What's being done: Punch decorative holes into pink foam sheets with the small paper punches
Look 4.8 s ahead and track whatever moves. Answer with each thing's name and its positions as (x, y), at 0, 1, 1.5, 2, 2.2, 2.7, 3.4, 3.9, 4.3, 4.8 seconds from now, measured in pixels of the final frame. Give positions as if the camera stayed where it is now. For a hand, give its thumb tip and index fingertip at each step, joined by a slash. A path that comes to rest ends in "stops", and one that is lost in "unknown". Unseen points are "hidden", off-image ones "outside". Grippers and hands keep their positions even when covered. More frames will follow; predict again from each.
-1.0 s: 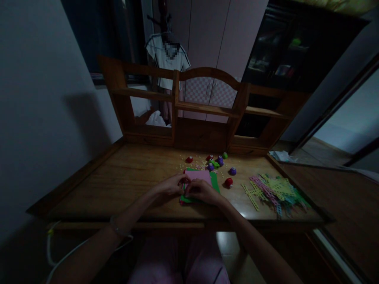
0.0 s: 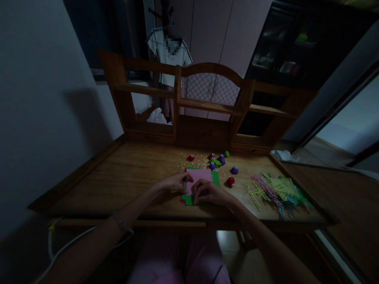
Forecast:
pink punched strip: (193, 196) (205, 193) (201, 196) (211, 198) (211, 204) (205, 201) (219, 204) (239, 208) (281, 203) (276, 198)
right hand: (197, 204)/(195, 200) (208, 204)/(201, 189) (202, 197)/(200, 193) (211, 201)/(209, 198) (213, 201)/(207, 195) (213, 199)/(211, 197) (217, 195)/(215, 195) (240, 196)/(238, 198) (279, 191)/(280, 202) (282, 190)/(278, 202)

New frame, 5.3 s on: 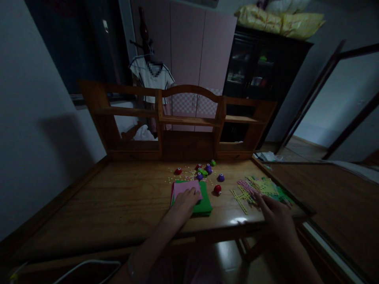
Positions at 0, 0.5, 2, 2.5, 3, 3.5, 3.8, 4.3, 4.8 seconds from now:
pink foam sheet: (187, 190) (170, 186) (185, 254) (190, 266) (186, 266) (183, 267) (191, 256) stops
left hand: (193, 201)/(199, 199) (155, 178)/(152, 176) (166, 252)/(169, 260) (174, 263)/(172, 277) (170, 253)/(172, 262) (181, 244)/(183, 246) (192, 239)/(194, 241) (194, 241)/(198, 243) (195, 243)/(200, 243)
right hand: (258, 198)/(257, 204) (259, 203)/(252, 218) (202, 242)/(209, 252) (201, 243)/(203, 247) (201, 242)/(199, 254) (199, 244)/(198, 250) (204, 240)/(201, 237) (204, 239)/(197, 240) (204, 238)/(201, 243)

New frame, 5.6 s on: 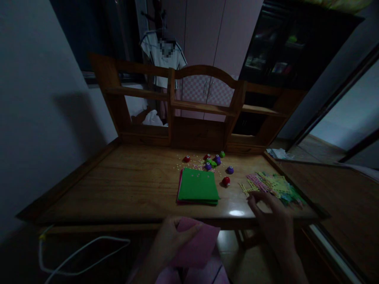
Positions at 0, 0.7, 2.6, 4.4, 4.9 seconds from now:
right hand: (253, 199)/(252, 196) (280, 183)/(279, 182) unknown

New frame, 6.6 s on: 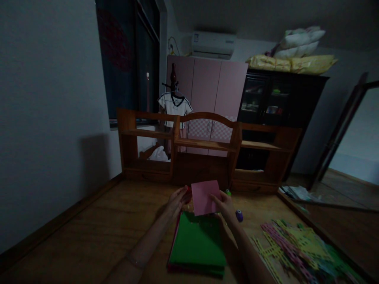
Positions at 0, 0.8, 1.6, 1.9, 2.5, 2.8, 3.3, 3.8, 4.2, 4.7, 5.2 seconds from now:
pink foam sheet: (206, 197) (205, 198) (203, 203) (205, 203) (205, 206) (205, 206) (204, 207) (206, 207) (207, 204) (207, 202) (208, 201)
left hand: (187, 188)/(189, 189) (186, 189)/(188, 188) (193, 193)/(192, 190) (194, 194)/(193, 187) (194, 193)/(194, 191) (194, 193)/(194, 192) (193, 193)/(193, 192) (195, 193)/(195, 192) (184, 186)/(186, 189) (188, 191)/(188, 187) (184, 187)/(190, 190)
right hand: (213, 194)/(211, 194) (212, 197)/(211, 197) (208, 201)/(206, 199) (209, 201)/(206, 198) (209, 203)/(207, 202) (209, 202)/(207, 202) (208, 203)/(206, 202) (209, 202)/(207, 201) (212, 201)/(209, 200) (211, 199)/(210, 199) (213, 199)/(211, 197)

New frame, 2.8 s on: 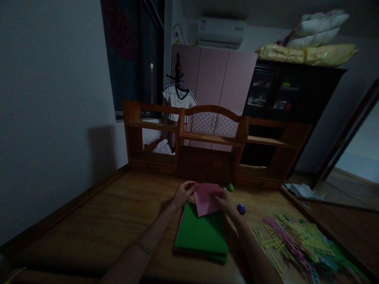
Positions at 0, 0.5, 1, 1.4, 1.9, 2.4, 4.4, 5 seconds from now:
pink foam sheet: (208, 199) (207, 199) (209, 199) (210, 197) (211, 195) (212, 193) (218, 187) (209, 195)
left hand: (198, 186)/(197, 184) (197, 185)/(197, 185) (198, 186)/(198, 185) (189, 179)/(190, 181) (192, 183)/(192, 180) (188, 179)/(194, 183) (191, 182)/(192, 182) (194, 185)/(196, 183)
right hand: (212, 195)/(210, 195) (211, 196)/(209, 195) (212, 195)/(211, 193) (215, 194)/(212, 193) (214, 192)/(213, 192) (216, 192)/(214, 190) (220, 187)/(218, 188) (215, 193)/(214, 195)

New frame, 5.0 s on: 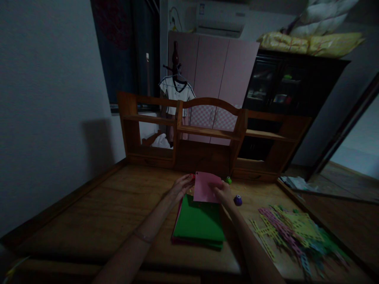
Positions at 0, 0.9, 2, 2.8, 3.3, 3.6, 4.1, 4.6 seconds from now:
left hand: (193, 178)/(194, 176) (198, 184)/(198, 179) stops

